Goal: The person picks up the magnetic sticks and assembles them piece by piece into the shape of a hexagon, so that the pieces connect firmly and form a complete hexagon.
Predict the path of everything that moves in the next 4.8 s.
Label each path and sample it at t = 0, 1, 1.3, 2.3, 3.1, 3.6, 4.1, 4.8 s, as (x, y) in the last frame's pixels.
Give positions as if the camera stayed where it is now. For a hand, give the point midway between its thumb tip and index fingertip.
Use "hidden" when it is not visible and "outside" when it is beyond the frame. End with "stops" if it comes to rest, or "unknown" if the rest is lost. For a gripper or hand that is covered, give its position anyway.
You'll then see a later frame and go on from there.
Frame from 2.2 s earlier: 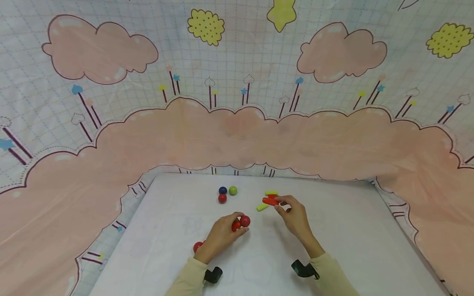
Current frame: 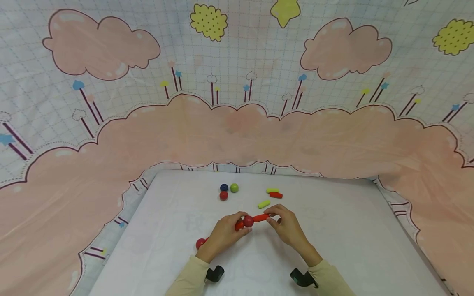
red magnetic ball-and-stick chain: (239, 225) (200, 244) (198, 246) stops
red magnetic stick: (261, 218) (251, 223) (248, 223) (245, 221) (242, 221) (242, 221) (244, 220) (246, 220)
red magnetic ball: (224, 196) (224, 196) (224, 196) (224, 196) (224, 196) (224, 197) (230, 195) (241, 192)
left hand: (245, 223) (244, 225) (241, 225) (238, 224) (235, 223) (235, 223) (237, 223) (239, 222)
right hand: (260, 217) (253, 215) (251, 206) (231, 199) (221, 196) (219, 198) (225, 195) (236, 192)

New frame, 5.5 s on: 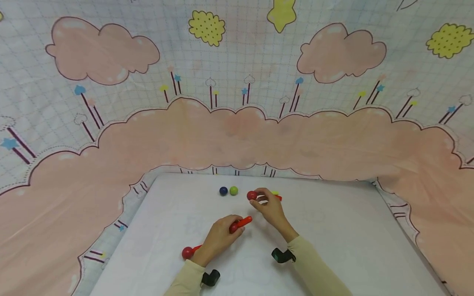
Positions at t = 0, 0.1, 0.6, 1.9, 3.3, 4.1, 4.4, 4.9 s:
red magnetic ball: (252, 196) (253, 196) (257, 200) (255, 210) stops
right hand: (247, 196) (249, 197) (253, 201) (251, 210) (274, 197) stops

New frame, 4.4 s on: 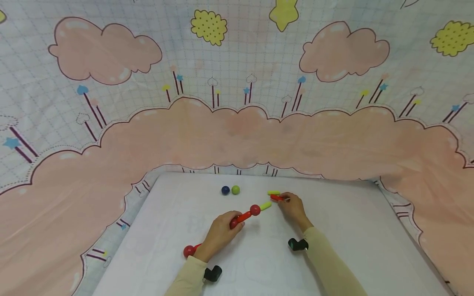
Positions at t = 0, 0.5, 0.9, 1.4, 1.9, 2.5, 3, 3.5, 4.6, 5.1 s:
red magnetic stick: (244, 217) (244, 216) (244, 216) (244, 216) (245, 216) (241, 222) (238, 226) hidden hidden hidden
red magnetic ball: (255, 210) (255, 210) (255, 210) (255, 210) (256, 210) (251, 216) (245, 220) (241, 223) (237, 220) (237, 221)
red magnetic stick: (276, 198) (276, 197) (275, 200) (274, 206) (272, 209) (263, 215) (256, 219) (251, 219) (247, 214) (246, 214)
right hand: (275, 199) (274, 198) (273, 200) (272, 207) (270, 210) (262, 216) (255, 219) (252, 214) (236, 195) (230, 191)

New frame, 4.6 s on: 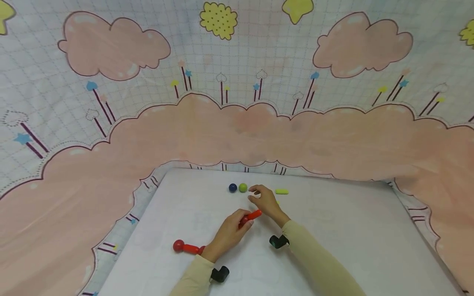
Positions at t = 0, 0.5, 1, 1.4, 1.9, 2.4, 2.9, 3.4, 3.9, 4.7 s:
green magnetic ball: (243, 187) (243, 187) (245, 190) (249, 190) (255, 192) (264, 192) (267, 196) (268, 203) (266, 209) (262, 215)
right hand: (244, 193) (238, 189) (239, 191) (243, 190) (249, 191) (257, 191) (261, 196) (261, 203) (259, 209) (257, 213)

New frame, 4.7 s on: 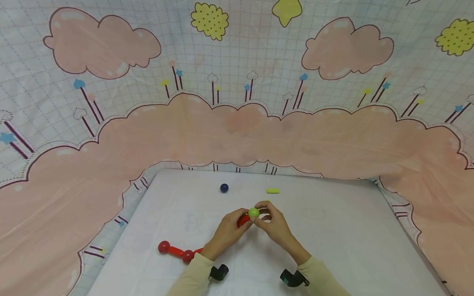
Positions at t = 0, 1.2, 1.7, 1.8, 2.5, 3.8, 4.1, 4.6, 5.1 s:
red magnetic ball-and-stick chain: (188, 257) (187, 258) (187, 257) (187, 257) (187, 257) (190, 256) (192, 254) (192, 254) (195, 249)
red magnetic stick: (244, 220) (243, 220) (243, 220) (244, 220) (244, 218) (248, 219) (251, 219) (252, 220) (255, 224)
green magnetic ball: (253, 214) (253, 213) (253, 213) (253, 214) (253, 212) (257, 214) (260, 214) (262, 215) (266, 217)
yellow-green magnetic stick: hidden (264, 205) (268, 205) (269, 205) (274, 205) (276, 210) (275, 212) (275, 214) (278, 215)
right hand: (249, 212) (258, 206) (260, 206) (262, 205) (265, 205) (267, 211) (266, 212) (266, 214) (271, 216)

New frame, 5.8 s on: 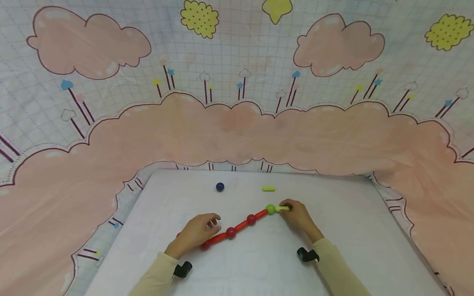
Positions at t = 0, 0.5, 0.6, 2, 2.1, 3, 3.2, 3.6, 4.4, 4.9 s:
red magnetic ball-and-stick chain: (206, 245) (213, 236) (212, 235) (208, 223) (208, 223) (208, 228) (210, 229) (211, 231) (209, 239) (214, 241)
red magnetic stick: (241, 226) (246, 221) (246, 220) (242, 215) (242, 215) (238, 209) (236, 209) (234, 210) (230, 211) (225, 209)
red magnetic ball: (251, 220) (256, 215) (255, 215) (253, 211) (253, 211) (249, 206) (248, 207) (245, 208) (239, 208) (234, 204)
red magnetic stick: (261, 215) (265, 209) (265, 209) (264, 207) (264, 207) (260, 205) (259, 206) (257, 207) (250, 207) (245, 206)
green magnetic ball: (271, 210) (274, 203) (274, 203) (274, 204) (274, 204) (271, 204) (270, 205) (268, 205) (261, 205) (257, 207)
yellow-green magnetic stick: (282, 209) (285, 204) (285, 204) (285, 207) (285, 208) (280, 209) (279, 210) (277, 210) (269, 210) (263, 213)
left hand: (216, 225) (215, 237) (215, 236) (206, 224) (207, 223) (219, 215) stops
right hand: (275, 208) (279, 204) (279, 204) (279, 207) (279, 207) (275, 210) (273, 210) (271, 210) (264, 211) (259, 214)

